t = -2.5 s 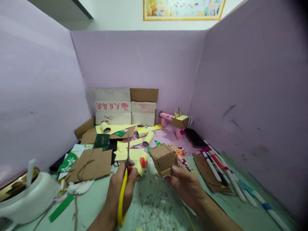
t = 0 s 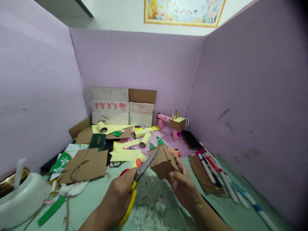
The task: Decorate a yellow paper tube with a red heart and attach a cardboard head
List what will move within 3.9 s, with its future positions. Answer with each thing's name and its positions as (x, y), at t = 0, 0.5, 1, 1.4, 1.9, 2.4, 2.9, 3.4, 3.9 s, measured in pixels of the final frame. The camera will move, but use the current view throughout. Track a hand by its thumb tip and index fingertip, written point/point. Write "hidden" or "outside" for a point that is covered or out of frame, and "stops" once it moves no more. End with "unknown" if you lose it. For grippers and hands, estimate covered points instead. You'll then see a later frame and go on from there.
cardboard animal head with pointed ears: (163, 162) (162, 162) (161, 163) (149, 175) (148, 173) (179, 150) (170, 155) (175, 148) (161, 164)
yellow paper tube with a red heart: (138, 162) (138, 162) (138, 162) (138, 162) (138, 162) (138, 162) (140, 160) (148, 167) (154, 182)
right hand: (169, 174)/(169, 152) (170, 172)/(164, 147) (164, 176)/(168, 151) (158, 188)/(154, 167) (166, 165)/(163, 155) (179, 153)/(177, 146) (170, 159)/(173, 149) (180, 150)/(173, 149) (163, 170)/(166, 147)

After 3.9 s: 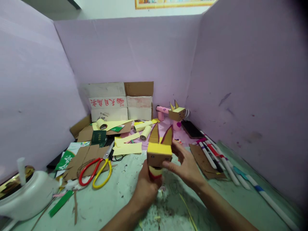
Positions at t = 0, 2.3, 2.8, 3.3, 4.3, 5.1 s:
cardboard animal head with pointed ears: (159, 154) (160, 124) (158, 124) (158, 127) (158, 162) (158, 164)
yellow paper tube with a red heart: (155, 172) (153, 131) (153, 139) stops
left hand: (163, 177)/(159, 161) (157, 132)/(152, 131) (160, 120)/(159, 118) (153, 123)/(154, 124) (159, 171)/(154, 154) (159, 170)/(147, 155)

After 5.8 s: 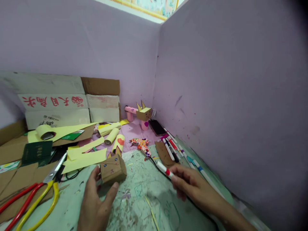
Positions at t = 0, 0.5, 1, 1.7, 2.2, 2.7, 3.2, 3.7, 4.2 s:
white marker with a red band: (174, 177) (158, 225) (154, 220) (163, 175) (136, 169) (142, 161) (148, 159) (140, 162) (137, 163)
white marker cap: (161, 167) (142, 224) (138, 219) (97, 206) stops
left hand: (113, 178)/(98, 166) (139, 214)/(140, 217) (130, 212)/(129, 215) (99, 175)/(94, 192) (113, 174)/(112, 169) (113, 174)/(107, 164) (114, 175)/(111, 166) (114, 174)/(111, 167) (114, 175)/(115, 165)
right hand: (168, 175)/(170, 181) (151, 223)/outside (152, 219)/outside (157, 167)/(159, 181) (129, 154)/(123, 165) (137, 152)/(136, 159) (145, 156)/(140, 151) (127, 160)/(128, 158) (125, 163)/(125, 171)

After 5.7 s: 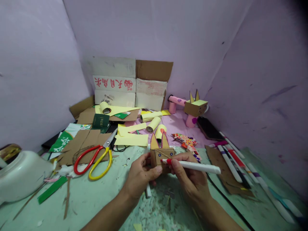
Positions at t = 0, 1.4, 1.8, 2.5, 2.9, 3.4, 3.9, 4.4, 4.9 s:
white marker with a red band: (192, 166) (193, 165) (193, 165) (197, 166) (211, 160) (201, 163) stops
right hand: (173, 161)/(170, 165) (173, 160)/(171, 165) (174, 160)/(172, 165) (177, 160)/(175, 165) (191, 154)/(189, 162) (182, 157)/(180, 162) stops

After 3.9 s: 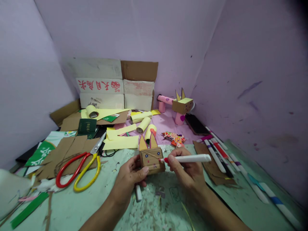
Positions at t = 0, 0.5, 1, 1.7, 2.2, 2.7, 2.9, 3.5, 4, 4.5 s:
white marker with a red band: (186, 158) (186, 159) (186, 160) (188, 160) (183, 162) stops
right hand: (169, 156)/(168, 163) (169, 156)/(168, 164) (169, 156)/(167, 163) (170, 157)/(169, 164) (167, 159)/(166, 167) (166, 159)/(165, 166) (166, 160)/(164, 166) (164, 163)/(162, 169) (166, 159)/(166, 168) (165, 161)/(165, 169)

